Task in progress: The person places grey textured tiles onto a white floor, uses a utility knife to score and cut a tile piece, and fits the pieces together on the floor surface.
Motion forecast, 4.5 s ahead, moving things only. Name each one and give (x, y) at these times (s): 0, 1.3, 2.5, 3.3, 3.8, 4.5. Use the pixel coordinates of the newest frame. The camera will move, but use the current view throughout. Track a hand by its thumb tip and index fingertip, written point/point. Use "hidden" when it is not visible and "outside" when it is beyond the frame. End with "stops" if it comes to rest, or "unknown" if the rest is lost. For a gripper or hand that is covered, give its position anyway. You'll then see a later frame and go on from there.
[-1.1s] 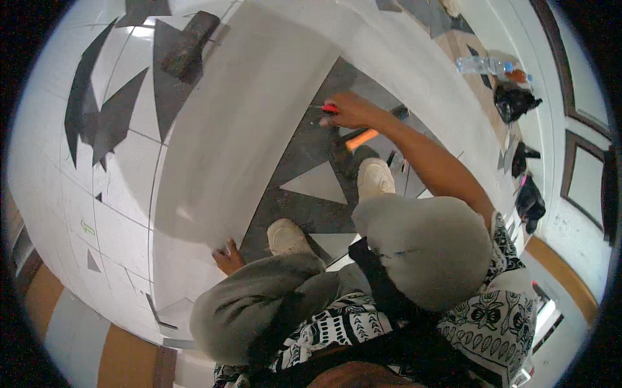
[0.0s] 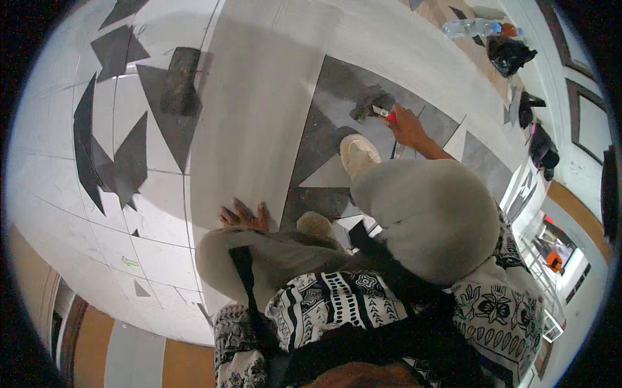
red utility knife: (387, 115) (390, 113) (417, 72) stops
left hand: (259, 206)/(233, 199) (301, 29)/(263, 11) (296, 30)/(264, 10) (265, 40)/(242, 10) (247, 44)/(223, 16) (348, 121)/(362, 90)
right hand: (382, 121)/(390, 111) (380, 129)/(380, 113) (431, 134)/(442, 128) (410, 194)/(414, 203) (393, 168)/(412, 168) (392, 162)/(414, 159)

